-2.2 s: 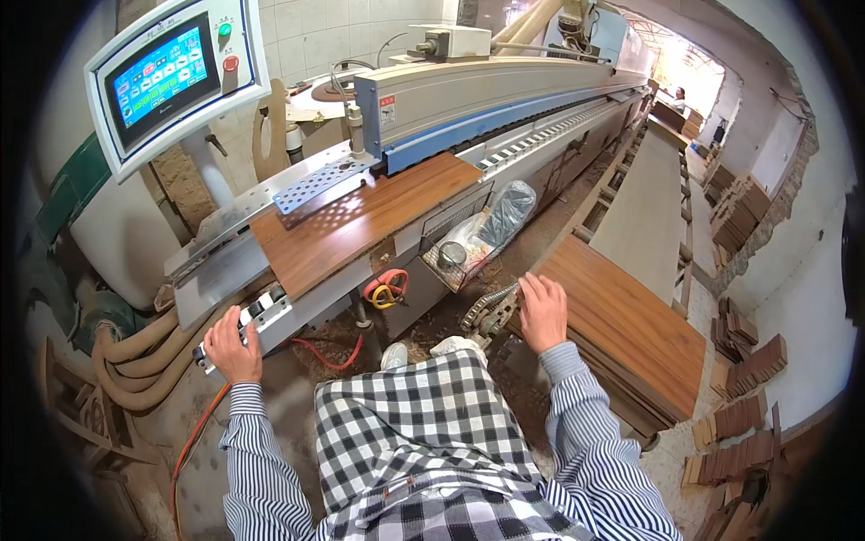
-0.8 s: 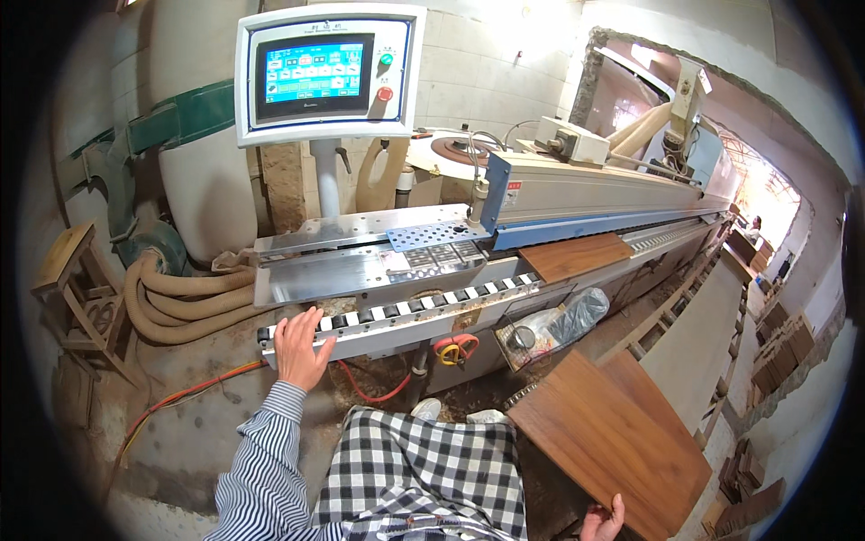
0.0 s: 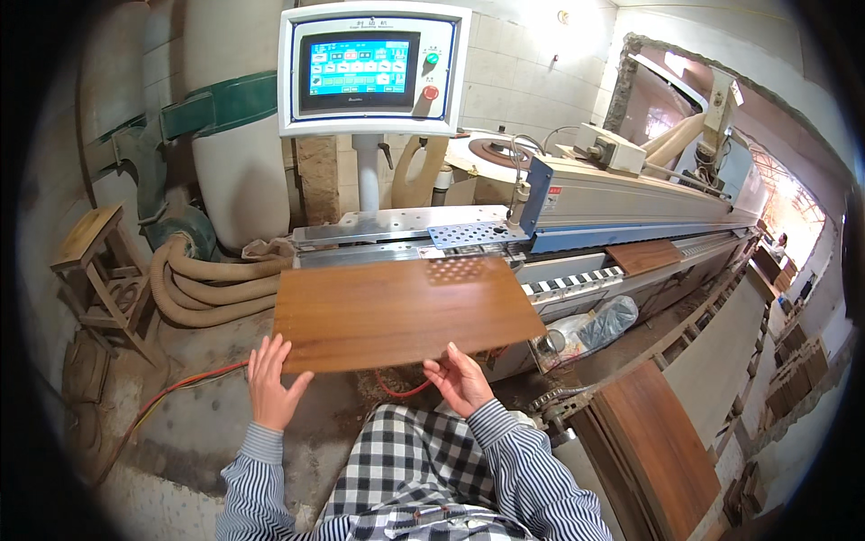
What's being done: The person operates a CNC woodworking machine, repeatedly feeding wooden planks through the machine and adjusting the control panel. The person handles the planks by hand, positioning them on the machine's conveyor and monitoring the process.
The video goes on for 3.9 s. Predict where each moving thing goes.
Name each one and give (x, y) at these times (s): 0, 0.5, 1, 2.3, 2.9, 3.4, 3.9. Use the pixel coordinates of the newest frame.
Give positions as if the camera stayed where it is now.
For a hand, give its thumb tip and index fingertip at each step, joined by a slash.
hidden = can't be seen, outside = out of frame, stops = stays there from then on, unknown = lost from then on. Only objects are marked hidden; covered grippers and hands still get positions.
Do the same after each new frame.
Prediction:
brown wood-grain plank: (403, 314) (399, 281) (418, 281) (460, 283) (593, 274) stops
brown wood-grain plank: (660, 444) (660, 444) (660, 444) (660, 444) (702, 419) (679, 436) (641, 450)
left hand: (305, 376)/(286, 345) (307, 338)/(285, 313) (286, 339)/(274, 316) (334, 333)/(317, 306) (355, 328)/(347, 300) (354, 328)/(345, 303) (360, 332)/(350, 307)
right hand: (453, 347)/(443, 348) (492, 474)/(500, 453) (493, 473)/(497, 460) (493, 474)/(498, 458) (595, 410)/(601, 386) (640, 482)/(625, 481) (640, 510)/(632, 504)

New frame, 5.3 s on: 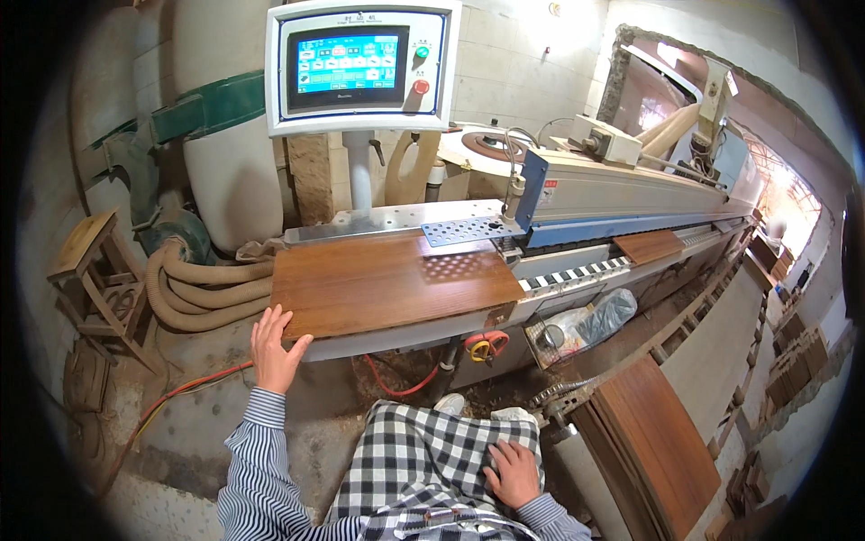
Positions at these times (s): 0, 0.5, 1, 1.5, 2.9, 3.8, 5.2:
brown wood-grain plank: (395, 284) (422, 286) (444, 289) (457, 288) (710, 234) stops
brown wood-grain plank: (660, 441) (660, 441) (660, 441) (660, 441) (661, 439) (617, 435) (408, 280)
left hand: (306, 340)/(286, 316) (282, 343)/(270, 319) (276, 339)/(266, 317) (286, 339)/(271, 312) (359, 330)/(349, 307) (366, 348)/(351, 316) (301, 338)/(279, 313)
right hand: (488, 469)/(493, 448) (493, 475)/(493, 464) (493, 475)/(492, 465) (492, 475)/(492, 465) (631, 462)/(616, 467) (628, 494)/(621, 493) (489, 475)/(490, 464)

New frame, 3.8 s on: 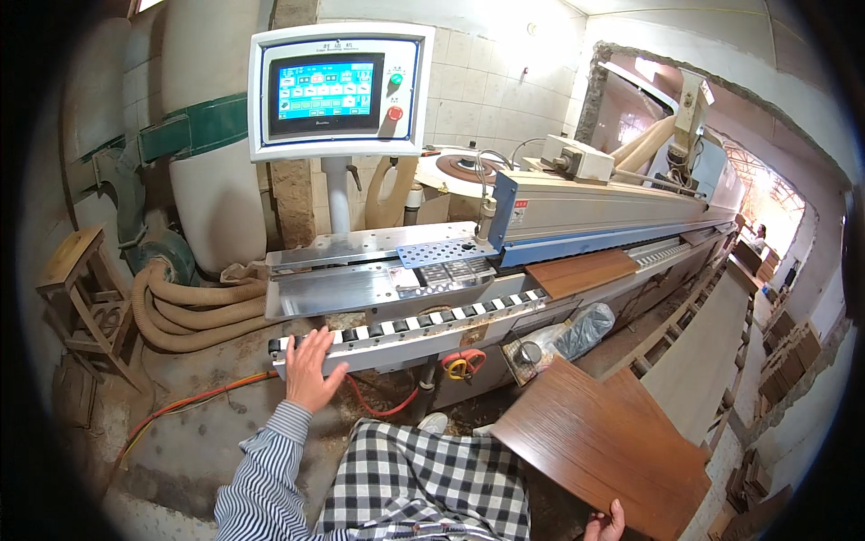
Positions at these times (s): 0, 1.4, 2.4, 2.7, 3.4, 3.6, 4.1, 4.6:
brown wood-grain plank: (601, 446) (380, 301) (394, 302) (401, 304) (477, 292) stops
brown wood-grain plank: (651, 410) (651, 410) (651, 410) (651, 410) (646, 443) (644, 443) (631, 455) (594, 445)
left hand: (346, 368)/(331, 337) (283, 358)/(262, 333) (274, 359)/(260, 332) (282, 358)/(267, 332) (335, 356)/(319, 326) (333, 354)/(317, 327) (334, 352)/(320, 327) (359, 386)/(335, 346)
right hand: (617, 502)/(609, 502) (473, 490)/(474, 479) (474, 489)/(474, 479) (493, 480)/(492, 468) (571, 439)/(572, 425) (560, 473)/(565, 464) (606, 488)/(596, 490) (611, 501)/(607, 494)

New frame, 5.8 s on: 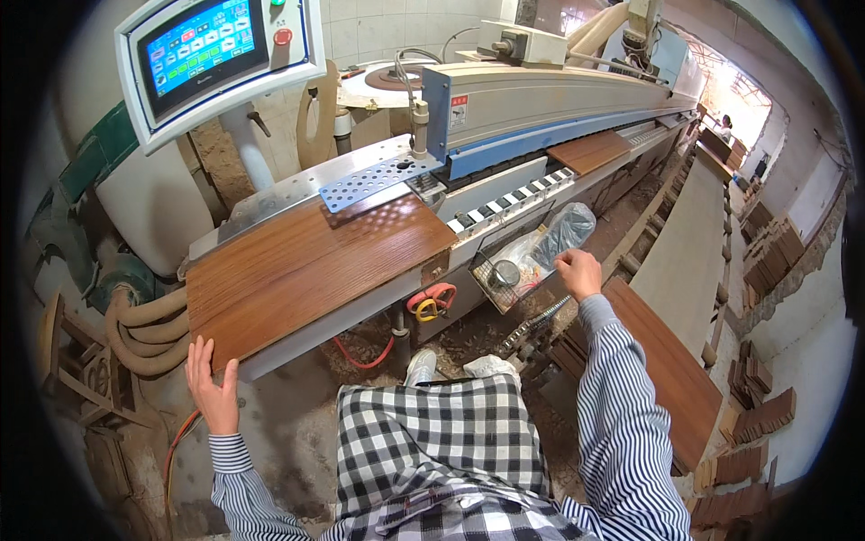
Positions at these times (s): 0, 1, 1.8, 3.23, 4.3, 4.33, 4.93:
brown wood-grain plank: (318, 273) (320, 274) (331, 267) (564, 166) stops
brown wood-grain plank: (669, 372) (669, 372) (669, 372) (669, 372) (648, 370) stops
small brown nut-like piece: hidden (527, 317) (524, 391) (445, 431) hidden hidden hidden
left hand: (228, 363)/(206, 342) (211, 376)/(193, 355) (233, 352)/(214, 334) (435, 432)/(440, 429) (397, 393)/(391, 372) (392, 399)/(386, 379) (384, 419)/(381, 406)
right hand: (557, 261)/(559, 261) (531, 320)/(526, 306) (532, 395)/(516, 382) (447, 439)/(446, 429) (568, 336)/(566, 313) (570, 340)/(567, 318) (634, 414)/(616, 418)

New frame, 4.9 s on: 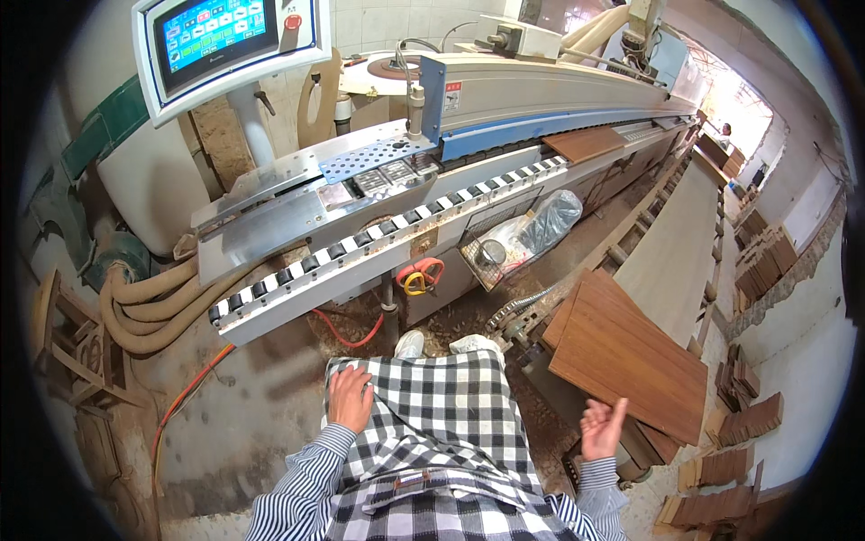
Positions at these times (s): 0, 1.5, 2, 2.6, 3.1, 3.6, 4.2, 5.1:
brown wood-grain plank: (630, 354) (298, 256) (311, 239) (371, 227) (623, 132) stops
brown wood-grain plank: (562, 327) (562, 327) (562, 327) (625, 357) (610, 359) (589, 370) (431, 294) (319, 244)
left hand: (371, 390)/(369, 377) (238, 358)/(215, 336) (218, 327)/(196, 307) (269, 295)/(244, 270) (268, 294)/(251, 270) (279, 310)/(253, 279) (339, 408)/(300, 360) (217, 334)/(197, 310)
right hand: (617, 400)/(599, 403) (360, 303)/(347, 295) (473, 410)/(469, 400) (564, 375)/(549, 373) (587, 390)/(574, 393) (614, 423)/(617, 409) (500, 344)/(495, 337) (536, 249)/(531, 245)

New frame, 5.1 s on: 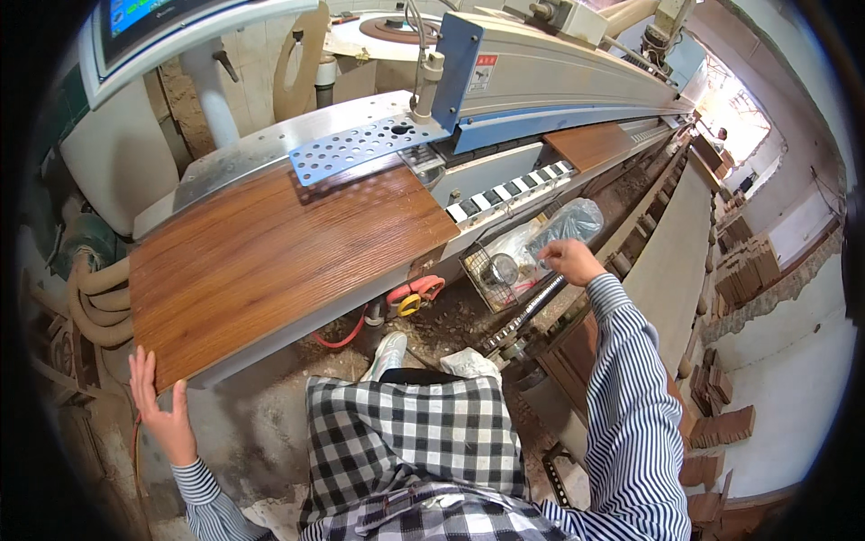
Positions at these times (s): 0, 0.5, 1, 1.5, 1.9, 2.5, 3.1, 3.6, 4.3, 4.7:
brown wood-grain plank: (286, 268) (325, 233) (340, 241) (333, 279) (294, 306) (365, 255) (648, 184) stops
brown wood-grain plank: (672, 399) (672, 399) (672, 399) (644, 386) (638, 400) (620, 396) (589, 392) (408, 451) (233, 329) (244, 308)
left hand: (175, 380)/(149, 352) (165, 386)/(141, 357) (169, 380)/(138, 350) (190, 362)/(151, 330) (200, 358)/(155, 326) (284, 317)/(220, 274) (296, 365)/(246, 312) (312, 474)/(254, 434) (198, 359)/(162, 335) (186, 368)/(152, 342)
right hand: (546, 261)/(540, 255) (524, 283)/(526, 278) (536, 273)/(537, 265) (553, 355)/(559, 332) (552, 396)/(553, 379) (597, 424)/(582, 425) (618, 451)/(609, 442) (461, 404)/(454, 392) (445, 429)/(441, 406) (459, 444)/(456, 433)

